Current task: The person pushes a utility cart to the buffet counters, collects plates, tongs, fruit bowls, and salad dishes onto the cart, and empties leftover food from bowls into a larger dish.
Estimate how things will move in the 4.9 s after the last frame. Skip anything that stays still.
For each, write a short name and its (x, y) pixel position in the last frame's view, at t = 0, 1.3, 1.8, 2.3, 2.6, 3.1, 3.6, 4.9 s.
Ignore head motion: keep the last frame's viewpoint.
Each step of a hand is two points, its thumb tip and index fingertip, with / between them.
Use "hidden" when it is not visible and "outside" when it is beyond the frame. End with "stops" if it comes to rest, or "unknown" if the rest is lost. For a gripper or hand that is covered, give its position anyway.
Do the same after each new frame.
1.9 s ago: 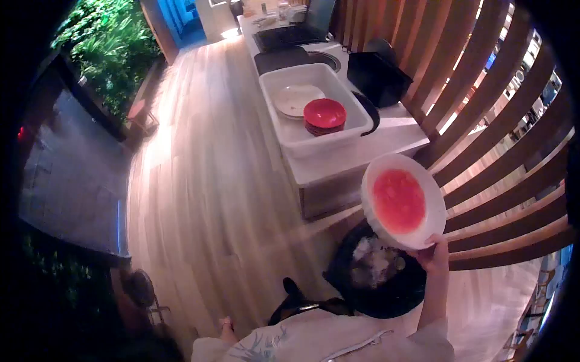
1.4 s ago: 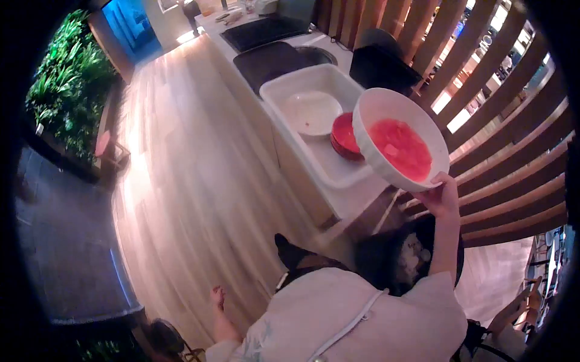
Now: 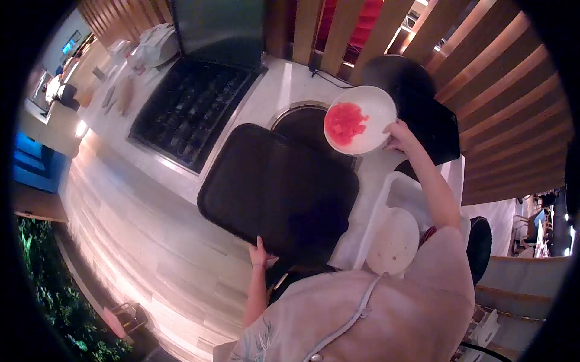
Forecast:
white bowl with watermelon scraps: (361, 120) (213, 130) (91, 174) (64, 168) (56, 158) (61, 132) (66, 109) (91, 55)
black serving tray: (272, 192) (257, 181) (257, 181) hidden hidden hidden hidden hidden
left hand: (260, 234)/(257, 234) (186, 269)/(190, 271) (108, 236)/(110, 234) (103, 245)/(105, 246) (83, 219)/(84, 220) (64, 175)/(66, 176) (68, 160)/(68, 162) (81, 89)/(82, 90)
right hand: (385, 127)/(382, 119) (234, 152)/(244, 139) (94, 176)/(97, 167) (66, 162)/(68, 159) (58, 154)/(60, 151) (62, 131)/(64, 129) (65, 110)/(68, 109) (88, 58)/(91, 57)

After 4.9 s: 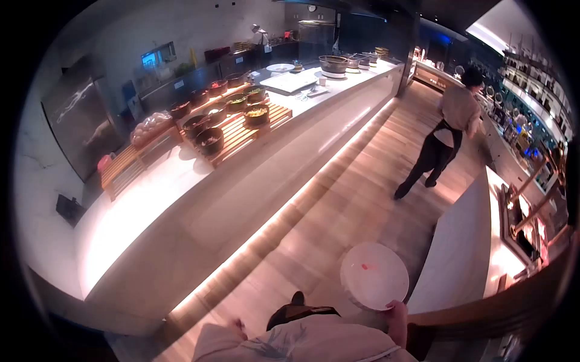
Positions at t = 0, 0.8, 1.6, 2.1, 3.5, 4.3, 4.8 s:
white bowl with watermelon scraps: (374, 276) (396, 177) (431, 148) (458, 145) (525, 190) (545, 215) (553, 224)
left hand: (251, 305)/(250, 303) (288, 210)/(287, 211) (385, 130)/(385, 131) (407, 146)/(405, 148) (489, 173)/(488, 174) (523, 201)/(522, 201) (533, 211)/(533, 212)
right hand: (389, 304)/(387, 295) (403, 190)/(403, 192) (431, 153)/(432, 156) (460, 150)/(461, 152) (525, 189)/(525, 191) (545, 215)/(545, 216) (554, 224)/(553, 226)

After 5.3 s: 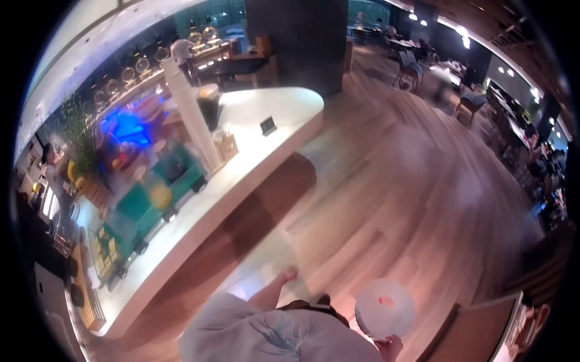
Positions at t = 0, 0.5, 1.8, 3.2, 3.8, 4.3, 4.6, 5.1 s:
white bowl with watermelon scraps: (384, 310) (398, 195) (336, 81) (237, 82) (244, 94) (254, 94) hidden hidden
white bowl of melon cubes: (208, 91) (208, 91) (208, 91) (209, 92) (213, 71) (224, 77) (232, 80) (248, 87)
left hand: (298, 271)/(298, 275) (282, 242)/(278, 242) (299, 78)/(296, 79) (216, 106)/(213, 113) (221, 81)/(218, 88) (227, 85)/(227, 89) (233, 88)/(232, 92) (249, 91)/(247, 93)
right hand: (393, 333)/(394, 326) (411, 213)/(408, 214) (348, 81)/(347, 83) (247, 75)/(245, 79) (249, 90)/(252, 93) (259, 93)/(259, 95) (262, 94)/(261, 96) (259, 89)/(259, 93)

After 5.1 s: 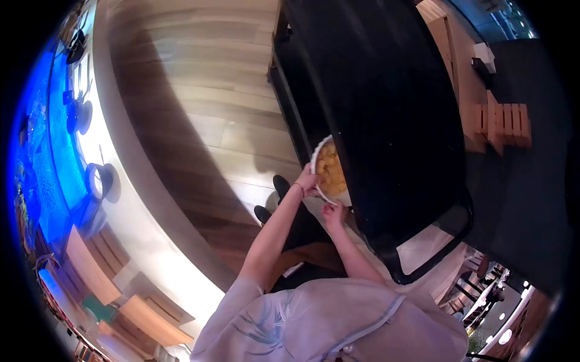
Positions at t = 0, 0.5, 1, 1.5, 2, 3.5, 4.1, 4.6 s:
empty white bowl: (122, 358) (122, 358) (122, 358) outside outside (178, 357) hidden hidden
white bowl of cherry tomatoes: (56, 294) (56, 294) (56, 294) (56, 294) (63, 296) (147, 342) (152, 342) (151, 345)
left hand: (322, 178)/(322, 163) (333, 165)/(328, 159) (203, 243)/(199, 229) outside/(142, 352) (143, 356)/(137, 347) (180, 360)/(178, 346) (182, 361)/(168, 348) outside/(167, 350)
right hand: (341, 198)/(332, 200) (341, 197)/(337, 194) (315, 179)/(306, 186) (80, 292)/(80, 289) (63, 295)/(64, 285) (140, 332)/(141, 327) (146, 335)/(147, 325) (142, 333)/(143, 320)

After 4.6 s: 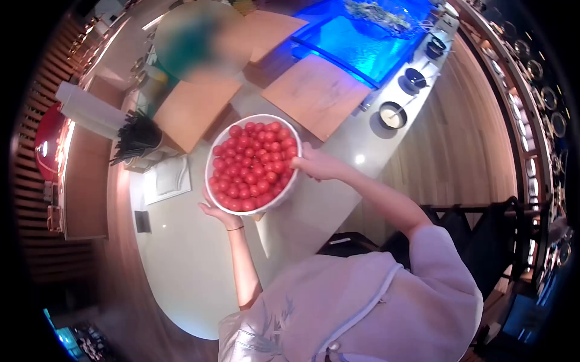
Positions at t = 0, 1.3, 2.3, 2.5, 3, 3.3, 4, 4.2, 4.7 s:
white bowl of cherry tomatoes: (253, 164) (265, 172) (208, 178) (215, 183) (242, 201) (259, 211) stops
small black bowl of creamy dressing: (392, 115) (392, 115) hidden hidden hidden hidden (93, 92) (107, 88) (107, 85)
small black bowl of dark sauce: (413, 80) (413, 80) (413, 80) (413, 80) (413, 80) (413, 80) (413, 80) (138, 36) (141, 35)
right hand: (293, 160)/(298, 161) (324, 172)/(322, 152) (200, 224)/(209, 218) (194, 231)/(202, 227) (229, 239)/(233, 235) (216, 214)/(214, 214) (126, 56)/(143, 40) (130, 47)/(155, 23) (136, 43)/(153, 19)

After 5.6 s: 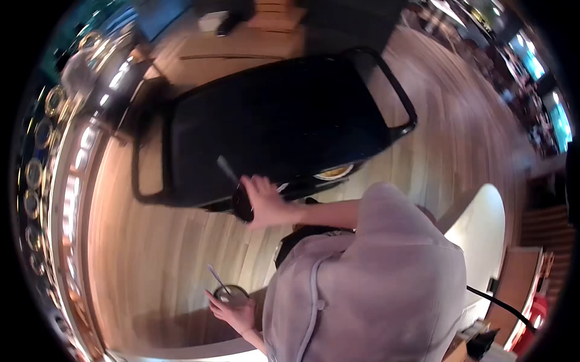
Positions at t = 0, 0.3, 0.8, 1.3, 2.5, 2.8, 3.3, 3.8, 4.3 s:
small black bowl of creamy dressing: (230, 299) (250, 201) (335, 93) (326, 74) hidden hidden hidden hidden hidden
small black bowl of dark sauce: (246, 201) (338, 147) (354, 116) (343, 91) hidden hidden hidden hidden hidden
glass bowl of lettuce: outside outside outside outside outside outside outside outside (242, 344)
left hand: (249, 300)/(206, 290) (260, 213)/(233, 175) (336, 105)/(333, 71) (328, 83)/(321, 55) outside outside outside outside outside
right hand: (253, 221)/(247, 176) (333, 159)/(351, 126) (348, 124)/(367, 98) (337, 102)/(352, 77) (220, 359)/outside outside outside outside (237, 319)/(233, 323)

